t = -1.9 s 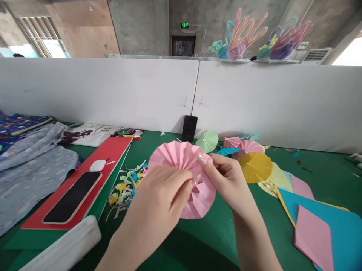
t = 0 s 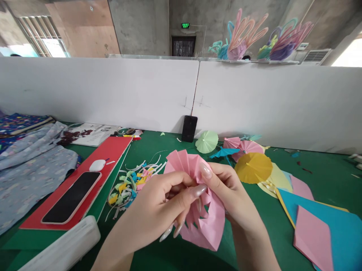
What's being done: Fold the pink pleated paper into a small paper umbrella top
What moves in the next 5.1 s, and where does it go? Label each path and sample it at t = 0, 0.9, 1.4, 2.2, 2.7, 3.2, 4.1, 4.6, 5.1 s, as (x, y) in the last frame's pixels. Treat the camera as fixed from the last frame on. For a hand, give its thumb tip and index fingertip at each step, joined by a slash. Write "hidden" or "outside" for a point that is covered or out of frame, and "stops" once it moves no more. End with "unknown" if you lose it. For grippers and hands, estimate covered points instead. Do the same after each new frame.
pink pleated paper umbrella top: (198, 197) (197, 201) (189, 188) (187, 199) (177, 190) (171, 194) (177, 181) (187, 177) (191, 181)
left hand: (204, 186)/(198, 208) (197, 190)/(193, 211) (167, 158)/(172, 172) (177, 165)/(177, 154) (169, 154)/(165, 144) (166, 155)/(164, 148) (172, 175)/(173, 185) (192, 172)/(187, 189) (199, 180)/(195, 199)
right hand: (200, 166)/(201, 195) (191, 175)/(197, 205) (204, 159)/(209, 189) (207, 163)/(215, 181) (197, 173)/(209, 191) (196, 172)/(213, 192) (199, 155)/(212, 180) (202, 154)/(206, 180) (204, 158)/(205, 188)

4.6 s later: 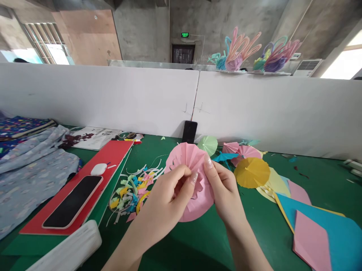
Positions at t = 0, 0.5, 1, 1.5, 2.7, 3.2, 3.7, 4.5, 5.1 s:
pink pleated paper umbrella top: (191, 181) (195, 184) (192, 180) (195, 183) (204, 198) (198, 191) (192, 182) (186, 180) (191, 182)
left hand: (195, 176)/(191, 192) (201, 183)/(198, 201) (194, 176)/(191, 198) (198, 182)/(189, 203) (205, 184)/(194, 211) (195, 174)/(189, 200) (192, 169)/(188, 191) (192, 165)/(185, 190) (188, 168)/(187, 180)
right hand: (204, 159)/(208, 184) (207, 163)/(207, 191) (207, 162)/(210, 188) (207, 162)/(207, 190) (206, 166)/(202, 186) (207, 167)/(202, 183) (199, 167)/(207, 188) (197, 168)/(207, 187) (193, 169)/(200, 189)

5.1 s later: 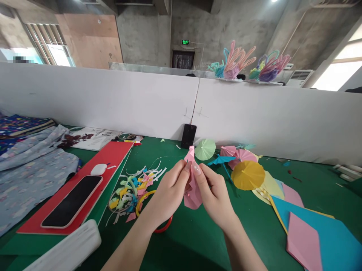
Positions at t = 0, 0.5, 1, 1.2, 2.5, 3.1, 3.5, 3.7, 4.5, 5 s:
pink pleated paper umbrella top: (192, 181) (187, 173) (185, 172) (185, 173) (185, 180) (192, 215) (185, 225) (184, 229) (189, 241) (187, 241)
left hand: (189, 167)/(189, 179) (189, 169)/(187, 180) (186, 171)/(188, 179) (188, 171)/(190, 177) (184, 170)/(187, 181) (199, 199)/(196, 215) (181, 215)/(175, 221) (187, 227)/(179, 228) (192, 237)/(187, 249) (190, 238)/(190, 247)
right hand: (194, 168)/(200, 187) (196, 169)/(204, 187) (194, 166)/(200, 186) (192, 165)/(200, 184) (187, 167)/(195, 187) (204, 200)/(202, 217) (199, 212)/(198, 229) (195, 216)/(196, 233) (191, 224)/(190, 244) (189, 225)/(191, 245)

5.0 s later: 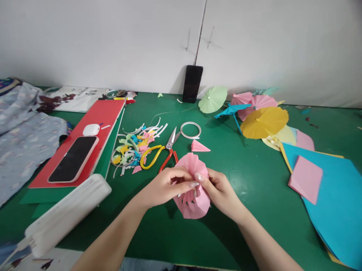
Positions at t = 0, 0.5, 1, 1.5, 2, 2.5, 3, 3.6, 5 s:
pink pleated paper umbrella top: (192, 187) (188, 191) (187, 190) (188, 190) (187, 192) (187, 192) (184, 187) (180, 183) (190, 179)
left hand: (196, 184)/(196, 191) (192, 185)/(190, 195) (191, 186)/(188, 194) (193, 183)/(188, 193) (190, 187)/(188, 195) (191, 186)/(188, 195) (179, 163)/(178, 147) (177, 163)/(176, 148) (193, 179)/(189, 185)
right hand: (195, 174)/(196, 189) (192, 177)/(198, 191) (190, 177)/(196, 189) (195, 169)/(191, 190) (190, 173)/(191, 189) (191, 172)/(192, 188) (200, 170)/(202, 188) (197, 165)/(198, 175) (199, 172)/(206, 188)

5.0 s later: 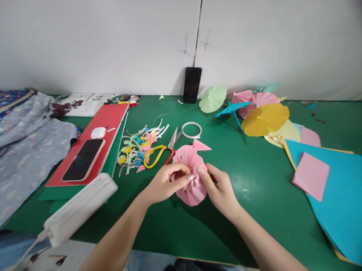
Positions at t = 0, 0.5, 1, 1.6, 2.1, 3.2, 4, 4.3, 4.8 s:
pink pleated paper umbrella top: (190, 176) (191, 176) (191, 177) (189, 179) (187, 179) (184, 187) (182, 183) (186, 184) (188, 182)
left hand: (193, 176)/(189, 182) (194, 176)/(192, 185) (195, 179)/(191, 189) (193, 181)/(191, 189) (190, 185)/(191, 186) (190, 183)/(190, 188) (189, 179)/(188, 187) (189, 175)/(188, 183) (193, 178)/(191, 184)
right hand: (198, 169)/(205, 184) (199, 168)/(205, 184) (198, 169)/(204, 185) (196, 173)/(205, 186) (193, 176)/(203, 187) (195, 168)/(204, 182) (192, 167)/(201, 179) (195, 164)/(200, 180) (196, 165)/(199, 181)

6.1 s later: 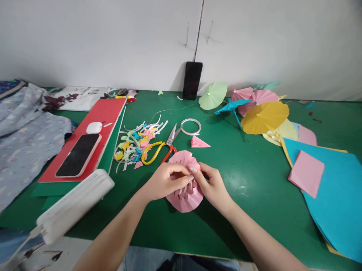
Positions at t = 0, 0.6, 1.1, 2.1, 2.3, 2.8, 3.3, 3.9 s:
pink pleated paper umbrella top: (185, 181) (184, 186) (184, 180) (183, 182) (180, 180) (176, 180) (176, 181) (183, 160)
left hand: (190, 178)/(190, 186) (189, 178)/(188, 185) (182, 165)/(179, 177) (187, 170)/(184, 179) (184, 165)/(182, 166) (180, 166)/(179, 170) (180, 168)/(179, 171) (180, 151)/(179, 158)
right hand: (190, 167)/(196, 181) (189, 166)/(194, 177) (194, 160)/(205, 176) (193, 160)/(198, 174) (193, 160)/(200, 175) (189, 174)/(202, 183) (186, 173)/(198, 184) (193, 151)/(197, 164)

